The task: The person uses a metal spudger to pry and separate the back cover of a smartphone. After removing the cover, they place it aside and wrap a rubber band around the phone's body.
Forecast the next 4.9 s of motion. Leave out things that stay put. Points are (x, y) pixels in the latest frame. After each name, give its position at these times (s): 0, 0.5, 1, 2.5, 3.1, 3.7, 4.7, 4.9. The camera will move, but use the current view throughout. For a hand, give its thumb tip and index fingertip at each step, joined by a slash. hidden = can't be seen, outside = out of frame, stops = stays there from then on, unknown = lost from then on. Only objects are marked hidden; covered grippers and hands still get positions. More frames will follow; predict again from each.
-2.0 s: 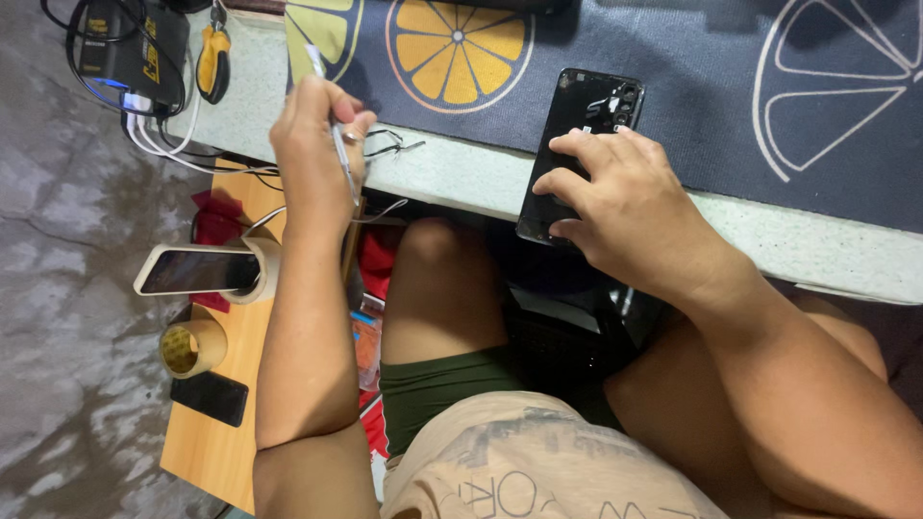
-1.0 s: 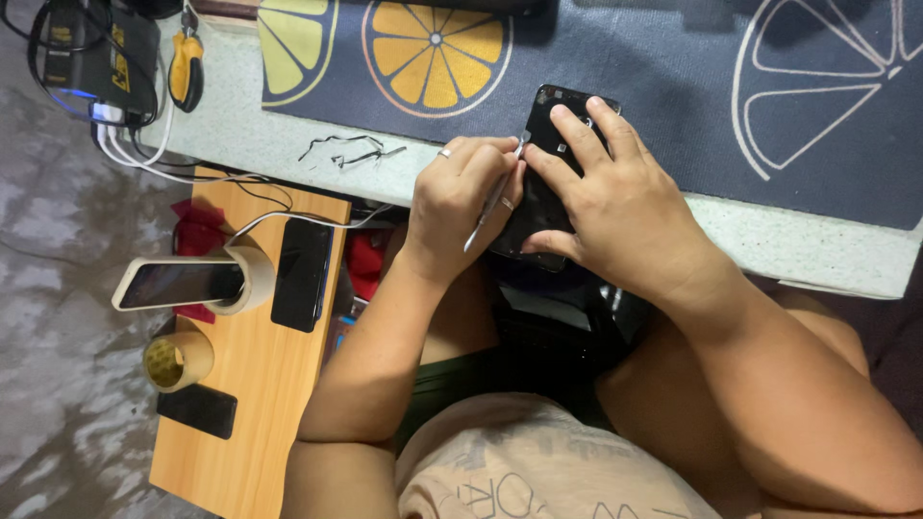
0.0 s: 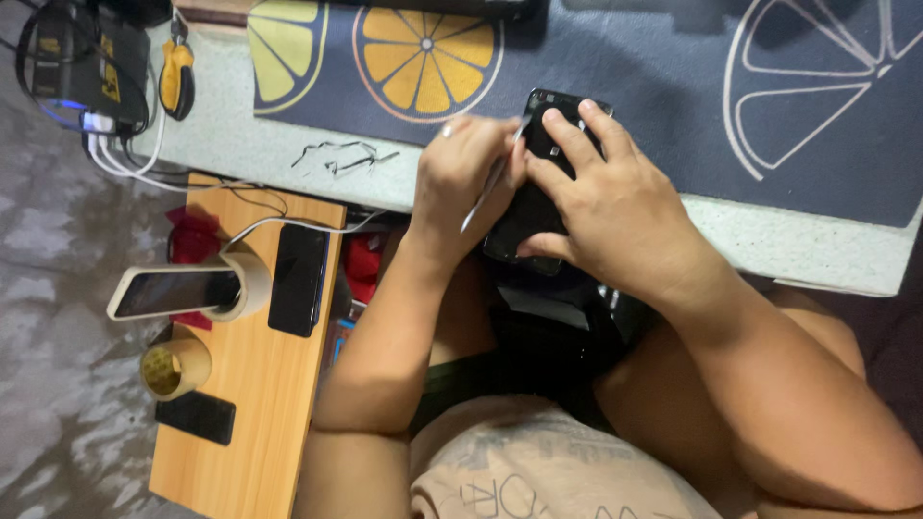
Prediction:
metal spudger: (493, 176) (499, 154) (499, 148) (488, 150) (478, 147) (496, 149) (501, 175) (481, 175)
black phone back cover: (548, 182) (549, 182) (547, 181) (551, 189) (562, 190) (562, 194) (582, 188) (588, 186)
left hand: (521, 142)/(517, 122) (528, 126)/(515, 129) (524, 121)/(513, 121) (521, 127)/(505, 125) (529, 121)/(511, 125) (536, 127)/(521, 130) (532, 143)/(514, 144) (511, 150)/(495, 149)
right hand: (523, 254)/(526, 146) (526, 254)/(526, 152) (521, 254)/(528, 153) (537, 262)/(532, 168) (560, 269)/(534, 178) (561, 268)/(542, 184) (558, 240)/(558, 165) (556, 238)/(553, 172)

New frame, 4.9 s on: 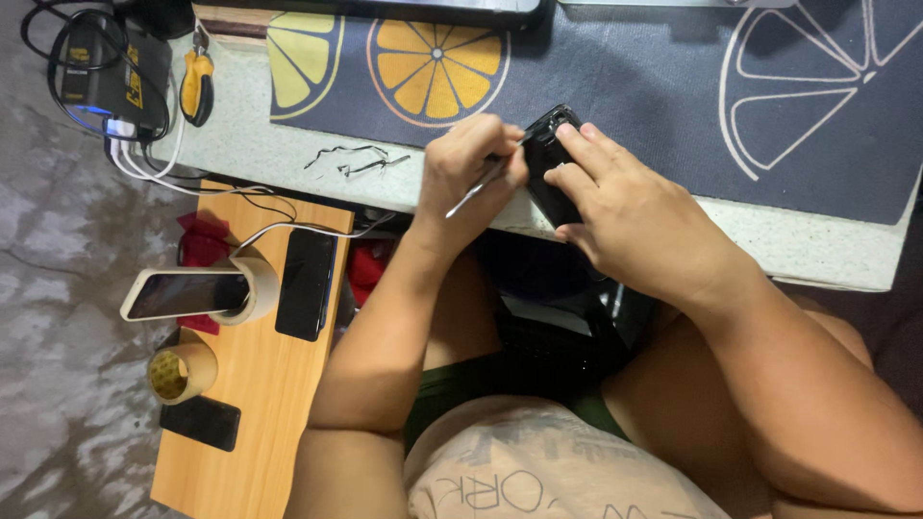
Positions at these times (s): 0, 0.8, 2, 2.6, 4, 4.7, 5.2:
metal spudger: (487, 177) (479, 170) (494, 190) (487, 190) (507, 180) (506, 187) (473, 184)
left hand: (516, 154)/(501, 152) (521, 138)/(498, 149) (526, 155)/(525, 141) (518, 157)/(514, 154) (533, 150)/(526, 150) (529, 150)/(528, 137) (488, 147)/(496, 137)
right hand: (560, 238)/(556, 175) (564, 252)/(561, 191) (568, 253)/(554, 186) (568, 251)/(559, 192) (572, 245)/(550, 181) (574, 245)/(547, 179) (577, 254)/(556, 197)

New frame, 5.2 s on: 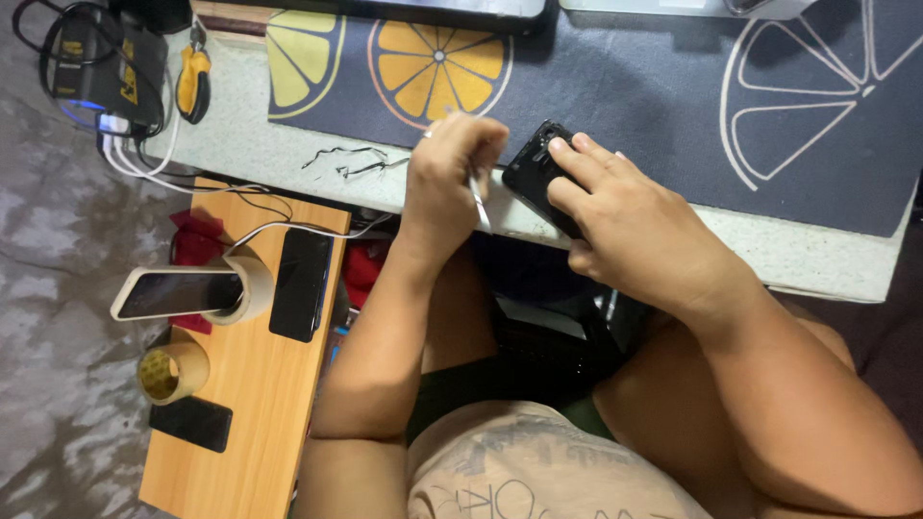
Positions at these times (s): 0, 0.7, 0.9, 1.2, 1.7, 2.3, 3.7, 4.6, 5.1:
metal spudger: (473, 185) (492, 180) (496, 174) (501, 170) (503, 166) (489, 178) (487, 210) (504, 202) (503, 209)
left hand: (488, 147)/(497, 137) (519, 164)/(511, 161) (516, 161)/(502, 162) (520, 157)/(506, 157) (525, 154)/(509, 157) (515, 169)/(501, 169) (513, 188)/(516, 173) (529, 183)/(524, 175) (529, 180)/(520, 183)

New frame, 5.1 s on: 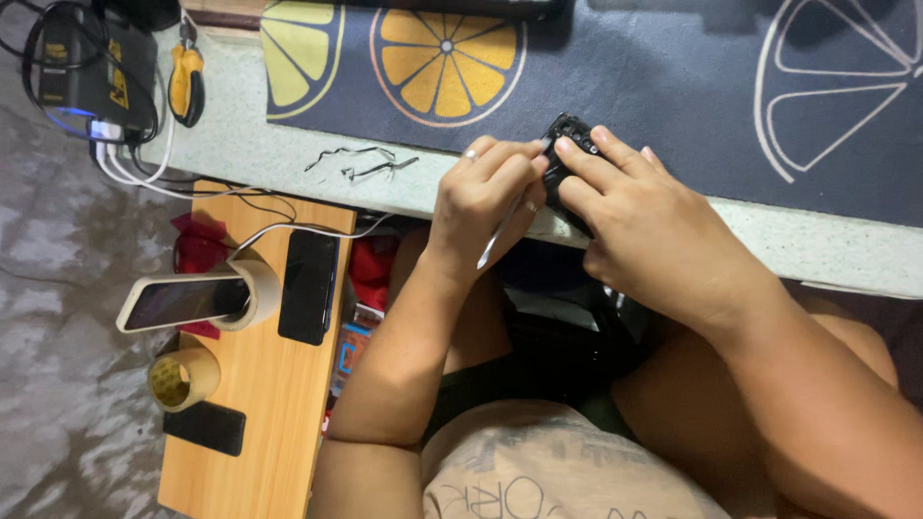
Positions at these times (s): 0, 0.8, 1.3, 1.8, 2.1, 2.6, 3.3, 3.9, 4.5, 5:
metal spudger: (512, 208) (503, 203) (494, 201) (495, 199) (500, 191) (505, 191) (518, 178) (507, 196) (512, 188) (516, 178)
left hand: (540, 176)/(530, 180) (536, 179)/(531, 167) (529, 170)/(524, 163) (534, 168)/(524, 162) (541, 166)/(530, 155) (542, 158)/(533, 152) (548, 157)/(545, 145) (539, 159)/(533, 156) (543, 156)/(535, 144) (541, 130)/(521, 132)

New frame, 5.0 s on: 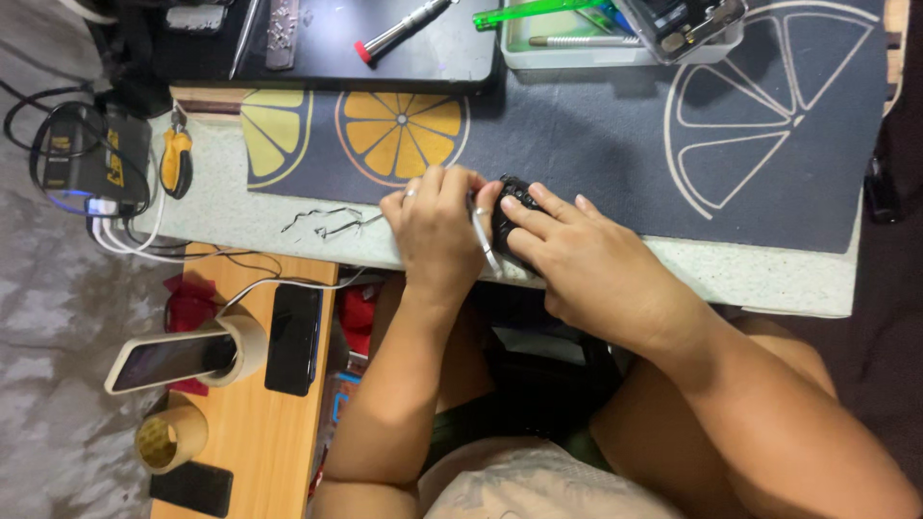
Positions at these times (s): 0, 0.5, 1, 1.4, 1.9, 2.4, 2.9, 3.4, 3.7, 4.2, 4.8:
metal spudger: (477, 226) (475, 212) (482, 200) (471, 212) (457, 205) (478, 204) (480, 200) (471, 211) (485, 212) (499, 219) (450, 204)
left hand: (495, 185)/(478, 188) (502, 174)/(480, 179) (502, 164)/(479, 171) (495, 185)/(480, 185) (490, 185)/(480, 176) (506, 174)/(482, 179) (502, 157)/(482, 166) (497, 187)/(489, 176) (503, 175)/(499, 170) (504, 182)/(501, 181) (478, 176)/(483, 166)

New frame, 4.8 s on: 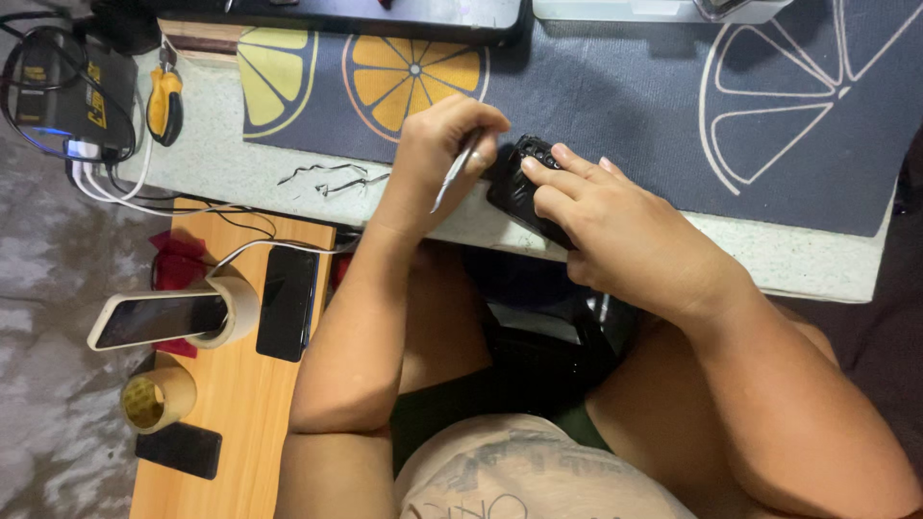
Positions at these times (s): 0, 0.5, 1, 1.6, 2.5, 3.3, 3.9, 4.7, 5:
metal spudger: (460, 164) (494, 157) (542, 176) (427, 189) (489, 184) (503, 203) (420, 197) (429, 178) (396, 175)
black phone back cover: (570, 211) (573, 213) (570, 213) (563, 212) (570, 215) (566, 219) (552, 188) (511, 188) (502, 197)
left hand: (491, 134)/(498, 123) (517, 139)/(513, 132) (523, 136)/(515, 126) (475, 140)/(463, 133) (499, 139)/(498, 128) (510, 135)/(510, 124) (457, 134)/(440, 141) (476, 132)/(487, 107) (478, 134)/(494, 105)
right hand: (583, 256)/(549, 214) (584, 253)/(545, 211) (580, 246)/(543, 205) (579, 254)/(543, 216) (570, 251)/(533, 216) (523, 142)/(516, 144) (548, 108)/(542, 110) (541, 114)/(537, 112) (556, 105)/(554, 104)

